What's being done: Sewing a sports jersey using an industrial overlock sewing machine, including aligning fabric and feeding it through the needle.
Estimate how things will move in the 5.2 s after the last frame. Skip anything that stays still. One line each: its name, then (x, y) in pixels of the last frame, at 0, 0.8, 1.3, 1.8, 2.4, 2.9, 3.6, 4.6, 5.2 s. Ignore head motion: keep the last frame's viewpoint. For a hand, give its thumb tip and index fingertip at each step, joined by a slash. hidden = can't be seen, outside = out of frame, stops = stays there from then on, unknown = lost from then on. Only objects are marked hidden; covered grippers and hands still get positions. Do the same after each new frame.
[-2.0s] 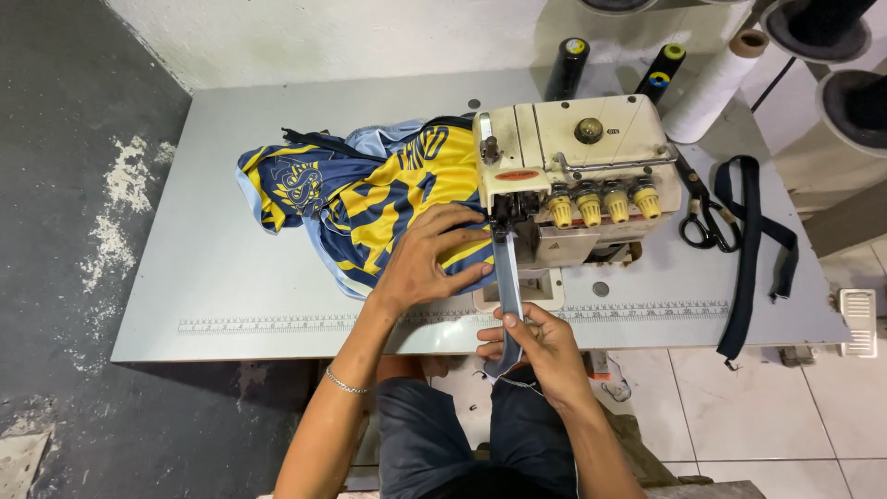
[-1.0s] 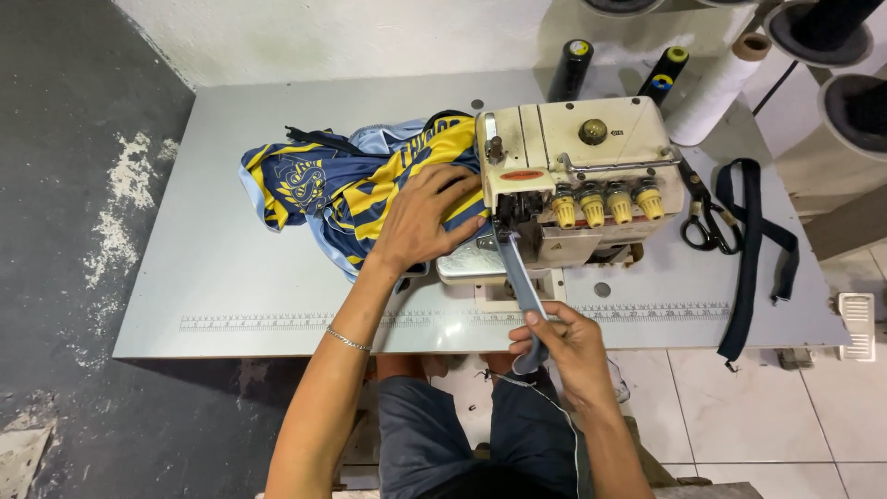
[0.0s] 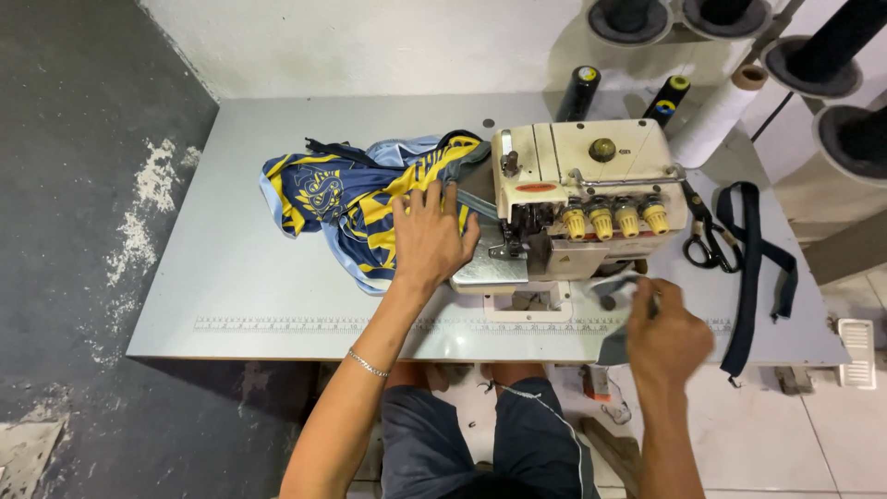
navy and yellow sports jersey: (374, 205) (368, 211) (367, 203) (365, 204) (362, 204) (364, 210) (381, 236) (392, 286) (343, 234)
trimmed blue fabric scrap strip: (615, 308) (675, 297) (592, 400) (592, 400) (531, 428) (658, 457) hidden hidden hidden
left hand: (473, 216)/(452, 186) (464, 218)/(441, 248) (468, 223)/(444, 248) (464, 223)/(441, 252) (462, 221)/(439, 256) (463, 223)/(442, 255) (542, 371)/(521, 351) (197, 246)/(223, 246) (421, 145)/(420, 123)
right hand: (639, 282)/(645, 287) (686, 267)/(689, 265) (716, 439)/(731, 422) (798, 382)/(779, 374) (543, 411)/(555, 391) (699, 415)/(708, 414) (529, 297)/(524, 313) (648, 299)/(644, 329) (502, 381)/(498, 415)

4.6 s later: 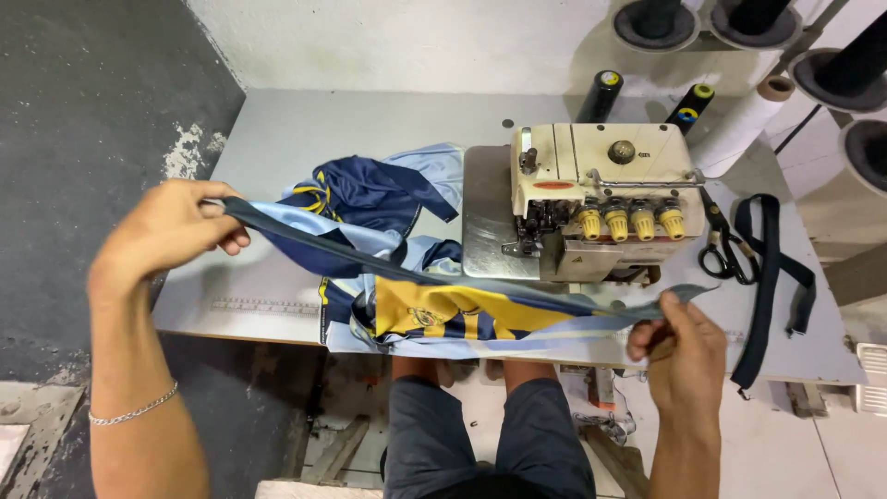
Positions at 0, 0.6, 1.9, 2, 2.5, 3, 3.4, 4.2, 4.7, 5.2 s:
navy and yellow sports jersey: (409, 270) (363, 220) (371, 277) (375, 278) (229, 102) (342, 235) (343, 236) (369, 230) (379, 243) (383, 239)
left hand: (227, 222)/(250, 224) (443, 137)/(443, 116) (308, 249)/(309, 237) (315, 239)/(309, 218) (10, 17)/outside (310, 293)/(288, 303) (442, 272)/(451, 298) (452, 289)/(437, 219) (470, 293)/(467, 238) (465, 289)/(451, 236)
right hand: (661, 297)/(655, 327) (510, 371)/(505, 404) (521, 293)/(517, 296) (505, 279)/(500, 268) (433, 41)/(389, 29) (491, 270)/(487, 248) (502, 290)/(502, 262) (516, 267)/(515, 243) (493, 299)/(497, 282) (528, 291)/(528, 283)

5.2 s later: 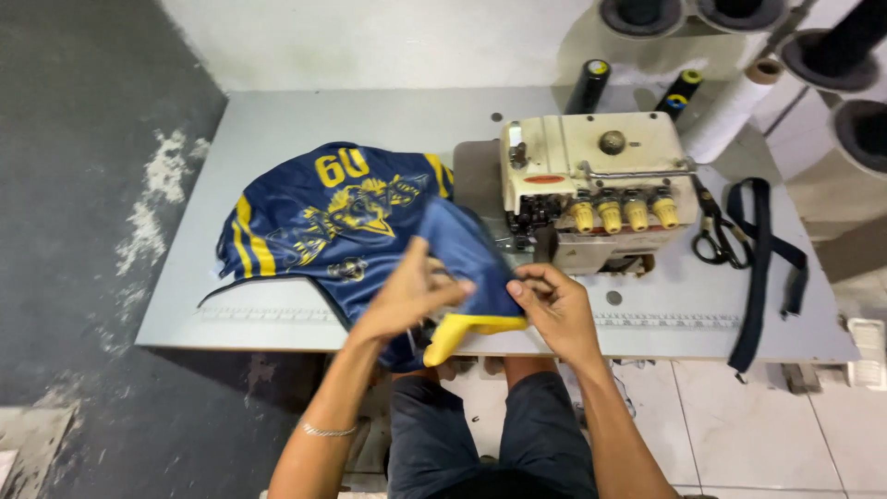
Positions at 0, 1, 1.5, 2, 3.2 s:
navy and yellow sports jersey: (367, 243) (333, 251) stops
black scissors: (717, 230) (731, 294) (556, 393) (499, 395) (592, 383)
left hand: (454, 289)/(437, 236) (397, 264)/(393, 260) (426, 302)/(398, 285) (436, 325)/(395, 296) (379, 262)/(365, 236)
right hand: (517, 286)/(517, 278) (704, 293)/(731, 286) (560, 390)/(535, 383) (504, 430)/(478, 400) (575, 418)/(562, 368)

